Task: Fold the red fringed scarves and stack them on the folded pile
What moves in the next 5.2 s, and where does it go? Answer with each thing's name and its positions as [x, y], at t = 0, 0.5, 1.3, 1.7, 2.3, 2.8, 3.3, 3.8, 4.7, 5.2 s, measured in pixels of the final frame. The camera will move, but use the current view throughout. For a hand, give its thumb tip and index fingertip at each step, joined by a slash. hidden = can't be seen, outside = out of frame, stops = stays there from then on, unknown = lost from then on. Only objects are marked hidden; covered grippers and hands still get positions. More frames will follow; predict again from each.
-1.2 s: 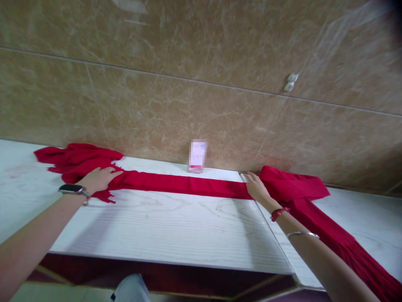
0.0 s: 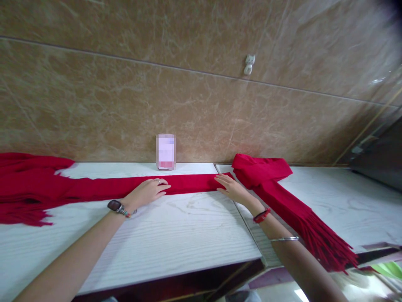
left hand: [164, 191]/[171, 187] [161, 189]/[166, 190] [158, 191]/[164, 191] [157, 190]/[163, 191] unknown
right hand: [218, 189]/[213, 179] [221, 187]/[212, 183] [222, 188]/[214, 186] [222, 187]/[215, 185] [227, 185]/[218, 181] [234, 191]/[221, 187] [239, 191]/[224, 190] [238, 191]/[227, 188] [193, 183]/[190, 176] [189, 189]/[185, 182]

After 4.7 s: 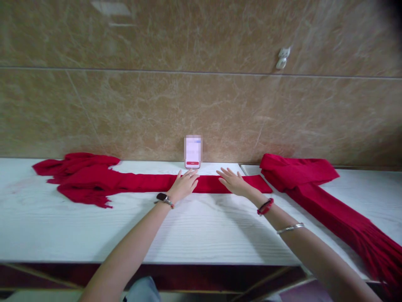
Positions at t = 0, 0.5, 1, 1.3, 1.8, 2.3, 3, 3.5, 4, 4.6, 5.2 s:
red fringed scarf: [157, 183] [157, 185] [148, 186] [146, 187] [149, 189] [141, 194] [146, 193] [142, 192] [140, 193] [145, 193] [147, 193]
left hand: [195, 183]/[199, 180] [177, 187]/[178, 179] [89, 192]/[80, 174] [51, 185]/[62, 171] [17, 211]/[43, 198] [130, 202]/[140, 191] [98, 203]/[109, 194] [104, 200]/[114, 190] unknown
right hand: [220, 181]/[216, 174] [215, 187]/[210, 180] [160, 195]/[157, 183] [159, 196]/[157, 187] unknown

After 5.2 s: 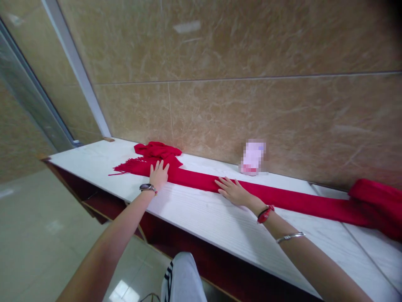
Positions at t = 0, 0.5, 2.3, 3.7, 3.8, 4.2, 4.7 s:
red fringed scarf: [206, 182] [210, 181] [212, 180] [206, 182] [206, 182] [202, 181] [198, 180]
left hand: [170, 172]/[171, 165] [205, 183]/[208, 175] [262, 194]/[265, 187] [181, 181]/[182, 173] [180, 181]/[181, 174] [139, 173]/[139, 168] [153, 171]/[154, 165]
right hand: [218, 191]/[213, 181] [276, 200]/[268, 190] [328, 203]/[316, 194] [202, 185]/[199, 176] [199, 185]/[196, 176] [197, 188]/[194, 180] [188, 188]/[186, 179]

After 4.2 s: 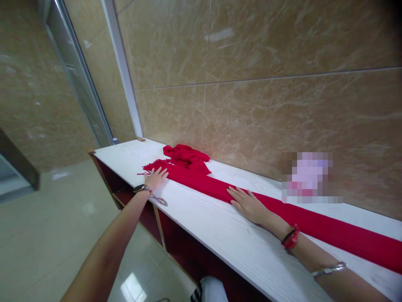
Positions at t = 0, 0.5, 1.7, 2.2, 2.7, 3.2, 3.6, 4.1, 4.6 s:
red fringed scarf: [236, 194] [231, 192] [229, 193] [229, 193] [229, 194] [229, 194] [229, 195] [227, 193] [240, 195]
left hand: [167, 174]/[167, 170] [181, 175]/[182, 169] unknown
right hand: [231, 202]/[226, 191] [221, 201]/[217, 189] [193, 184]/[190, 182] [181, 180]/[181, 182] [183, 177]/[181, 179] [181, 182]/[180, 183] [182, 182]/[180, 183] [184, 194]/[186, 183] [221, 194]/[220, 184]

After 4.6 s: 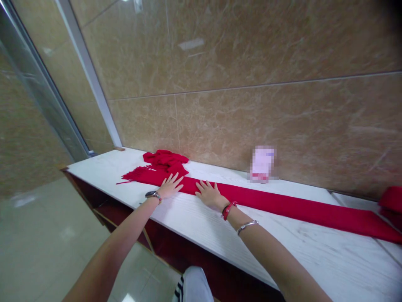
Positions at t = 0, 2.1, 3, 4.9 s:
red fringed scarf: [214, 190] hidden [223, 187] [228, 186]
left hand: [180, 184]/[181, 175] [301, 211]/[305, 204] [245, 194]/[248, 188] [277, 209]/[280, 199]

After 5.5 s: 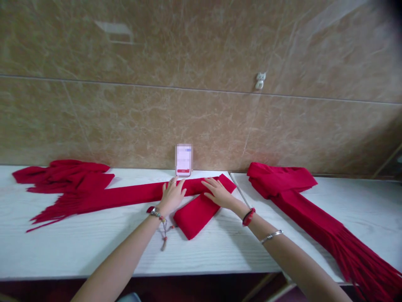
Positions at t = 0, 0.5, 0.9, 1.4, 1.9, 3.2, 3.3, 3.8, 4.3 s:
left hand: [184, 190]/[184, 181] [176, 189]/[175, 182] [183, 193]/[183, 185] [189, 192]/[191, 186] [196, 200]/[198, 190] [197, 205]/[202, 196] [200, 209]/[204, 201] [173, 187]/[173, 182] [138, 188]/[138, 181]
right hand: [207, 193]/[202, 182] [203, 209]/[196, 202] [203, 207]/[199, 206] [219, 182]/[216, 176] [223, 179]/[221, 177] [221, 184]/[216, 178] [220, 182]/[214, 175] [208, 192]/[202, 188] [204, 197]/[194, 191]

